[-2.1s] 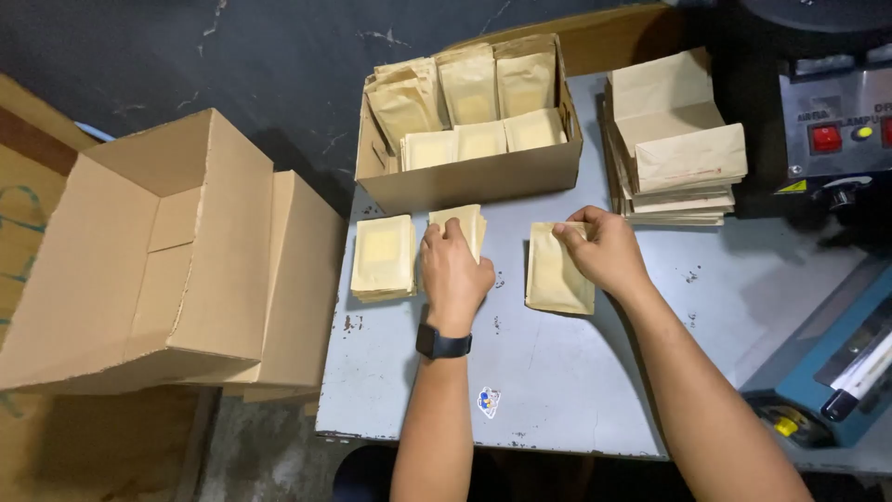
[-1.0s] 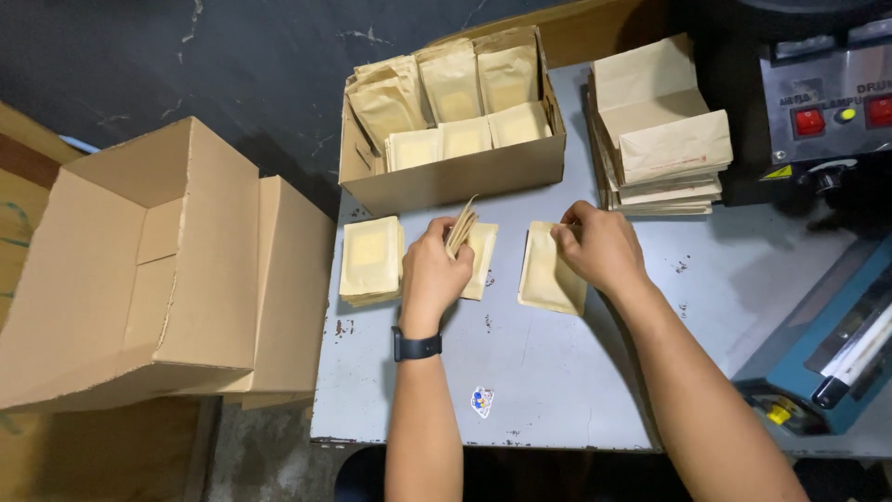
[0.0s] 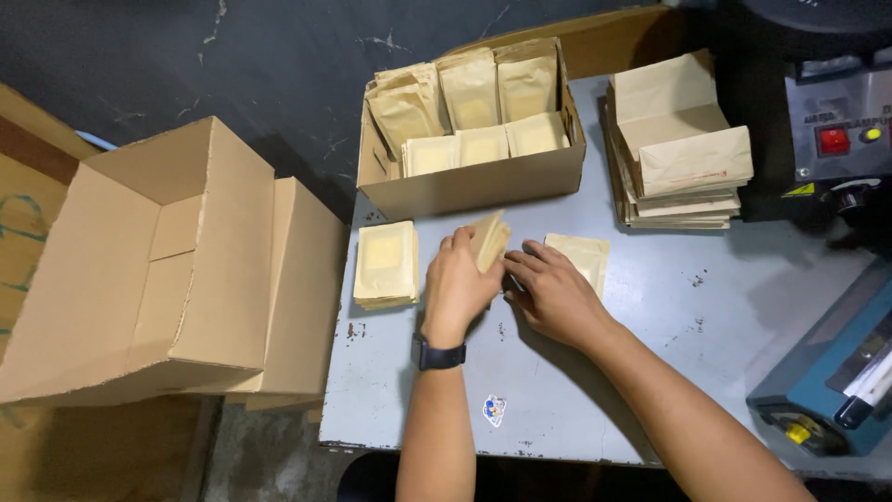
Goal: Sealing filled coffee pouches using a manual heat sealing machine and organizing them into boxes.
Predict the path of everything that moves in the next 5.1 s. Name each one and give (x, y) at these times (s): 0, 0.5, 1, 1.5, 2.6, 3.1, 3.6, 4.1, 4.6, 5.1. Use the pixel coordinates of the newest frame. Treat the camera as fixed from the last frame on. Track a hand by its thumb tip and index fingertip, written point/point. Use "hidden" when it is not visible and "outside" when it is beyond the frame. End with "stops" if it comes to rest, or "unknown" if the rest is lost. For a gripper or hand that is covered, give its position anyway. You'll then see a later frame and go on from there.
stack of kraft coffee pouches: (488, 243) (490, 232) (518, 232) (494, 250) (504, 248) (510, 244) (437, 263) (423, 263) (396, 273) (413, 251)
kraft coffee pouch: (578, 268) (539, 294) stops
left hand: (496, 261)/(473, 234) (509, 245)/(476, 229) (524, 232)/(497, 228) (487, 220)/(466, 200) (529, 269)/(485, 216) (524, 289)/(486, 199) (498, 260)/(474, 198) (489, 261)/(462, 197) (468, 258)/(458, 227) (481, 284)/(437, 251)
right hand: (508, 293)/(502, 268) (514, 274)/(505, 246) (529, 268)/(528, 220) (504, 292)/(501, 232) (526, 256)/(518, 246) (509, 251)/(507, 245) (478, 248)/(469, 237) (447, 250)/(440, 227) (438, 244)/(428, 210) (449, 245)/(447, 221)

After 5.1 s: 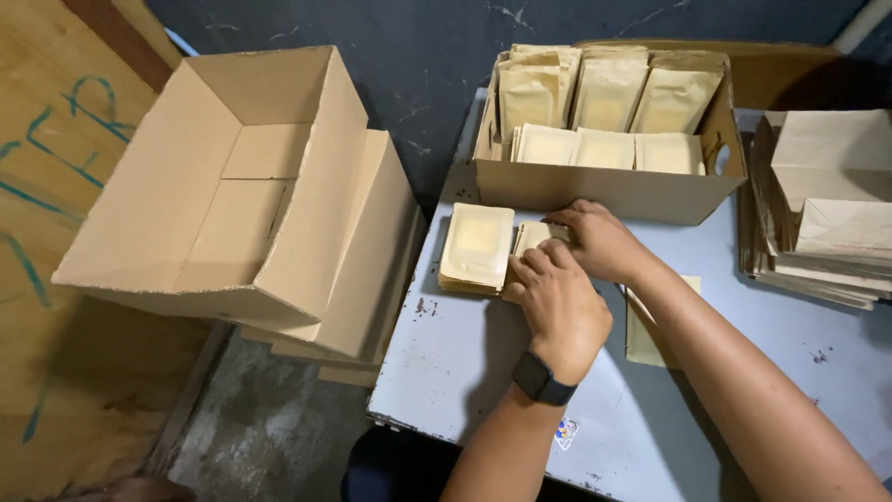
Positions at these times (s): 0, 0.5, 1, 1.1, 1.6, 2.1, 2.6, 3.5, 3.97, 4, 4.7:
stack of kraft coffee pouches: (534, 243) (532, 241) (528, 243) (537, 244) (531, 263) stops
kraft coffee pouch: (661, 323) (661, 323) (661, 323) (661, 323) (658, 329) (646, 271) (581, 230) (527, 257) stops
left hand: (586, 296)/(546, 248) (569, 293)/(544, 246) (560, 276)/(538, 247) (560, 273)/(536, 248) (609, 271)/(584, 238) (629, 259)/(624, 243) (605, 234)/(591, 201) (618, 250)/(604, 223) (590, 233)/(587, 223) (592, 232)/(588, 224) (611, 236)/(612, 229)
right hand: (549, 245)/(549, 219) (551, 237)/(552, 223) (557, 234)/(559, 219) (580, 233)/(580, 216) (646, 343)/(664, 281) (661, 235)/(660, 243) (600, 236)/(604, 219) (586, 239)/(586, 242) (639, 159)/(646, 152) (642, 147)/(647, 143) (612, 170)/(608, 131)

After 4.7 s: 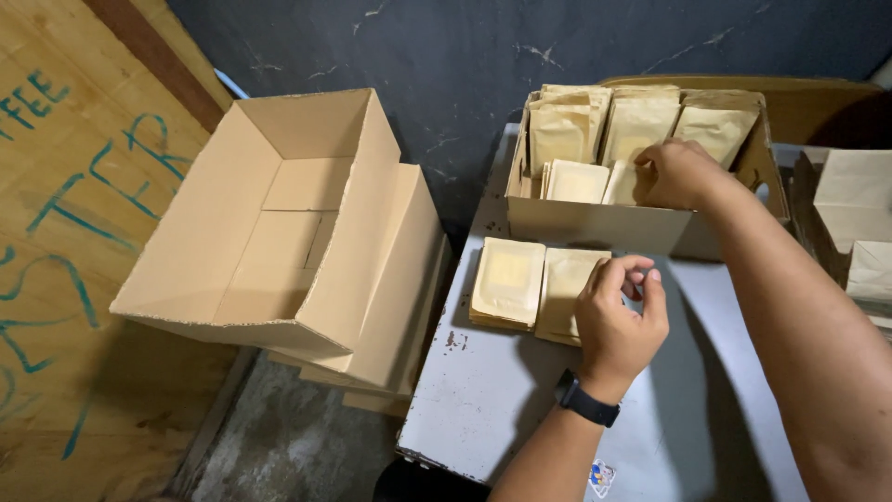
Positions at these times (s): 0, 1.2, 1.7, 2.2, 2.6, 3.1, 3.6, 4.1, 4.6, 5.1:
stack of kraft coffee pouches: (569, 296) (569, 296) (569, 296) (569, 296) (561, 273) (590, 292) (633, 298) (647, 308) (647, 308) (624, 293)
kraft coffee pouch: (626, 185) (739, 200) (726, 248) (688, 325) (713, 340) stops
right hand: (642, 202)/(637, 164) (763, 192)/(785, 185) (750, 237)/(764, 234) (710, 298)/(730, 288) (594, 261)/(606, 245) (595, 284)/(605, 270) (641, 320)/(651, 271) (657, 331)/(671, 281) (674, 330)/(667, 272) (667, 299)/(672, 270)

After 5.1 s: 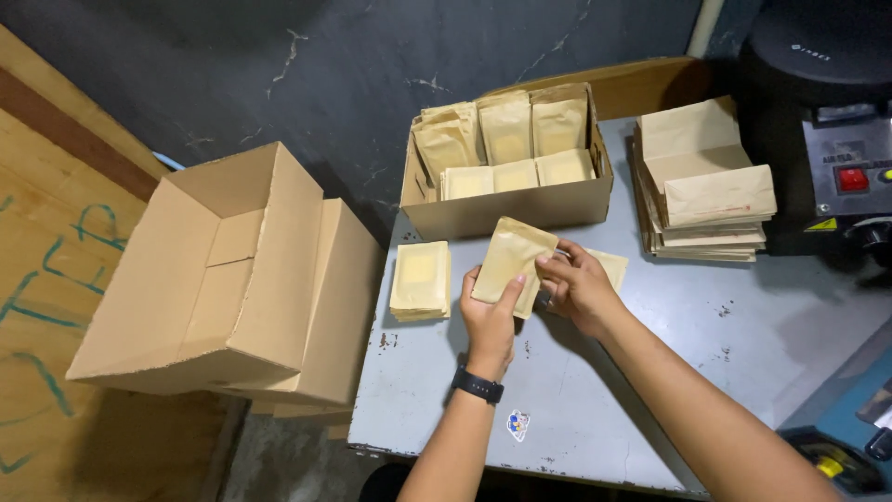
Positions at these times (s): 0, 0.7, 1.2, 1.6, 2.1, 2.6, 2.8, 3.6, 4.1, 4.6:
stack of kraft coffee pouches: (513, 265) (521, 264) (479, 272) (476, 270) (476, 277) stops
kraft coffee pouch: (599, 280) (599, 280) (599, 280) (599, 280) (599, 280) (599, 280) (566, 285) (605, 335) (650, 350) (653, 364)
left hand: (524, 276)/(495, 266) (472, 272)/(449, 269) (364, 294)/(353, 294) (365, 294)/(353, 289) (367, 293)/(354, 287) (372, 291)/(361, 286) (386, 287)/(377, 281) (601, 333)/(600, 315) (635, 319)/(623, 319) (637, 326)/(627, 324)
right hand: (536, 260)/(543, 237) (524, 260)/(541, 238) (482, 264)/(515, 234) (481, 266)/(508, 238) (484, 276)/(510, 258) (504, 267)/(532, 243) (563, 281)/(586, 255) (620, 343)/(618, 291) (693, 367)/(689, 356) (674, 393)/(671, 398)

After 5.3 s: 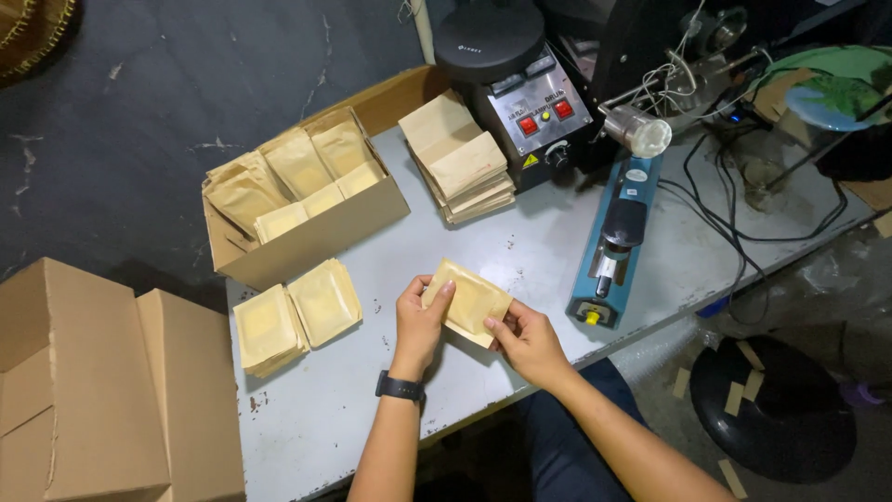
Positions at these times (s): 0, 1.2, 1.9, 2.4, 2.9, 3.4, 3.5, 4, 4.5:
kraft coffee pouch: (467, 303) (512, 249) (570, 217) (573, 218) (575, 221) stops
left hand: (449, 282)/(446, 280) (495, 236)/(498, 240) (566, 208)/(567, 208) stops
right hand: (486, 317)/(485, 319) (522, 381)/(522, 368) (558, 288)/(580, 251) (566, 289)/(591, 252) (568, 291)/(592, 252) (566, 291)/(593, 251) (567, 291)/(591, 252) (568, 293)/(589, 257) (564, 288)/(581, 262)

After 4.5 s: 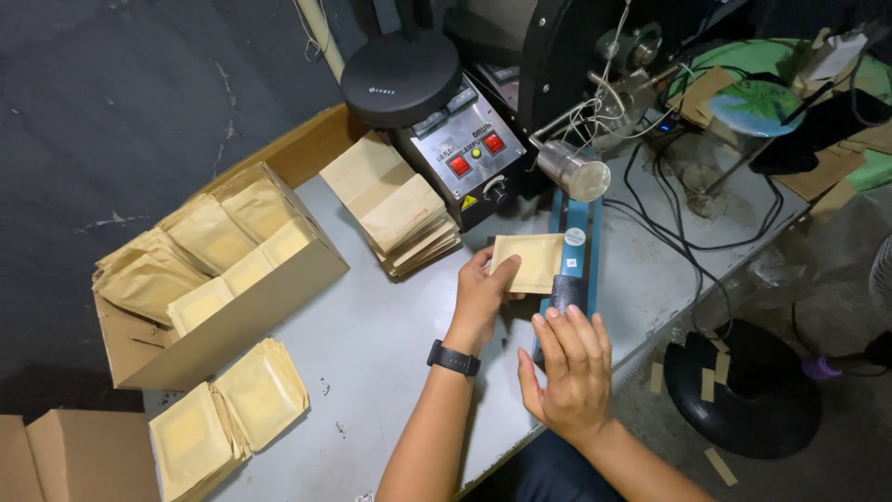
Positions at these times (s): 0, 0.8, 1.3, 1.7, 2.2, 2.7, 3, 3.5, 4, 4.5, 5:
left hand: (516, 257)/(512, 249) (513, 264)/(510, 252) (513, 264)/(510, 252) (515, 265)/(512, 252) (517, 267)/(512, 252) (516, 267)/(511, 252) (517, 268)/(511, 253) (520, 269)/(515, 255) (519, 269)/(515, 256) (519, 270)/(515, 257) (513, 275)/(511, 256)

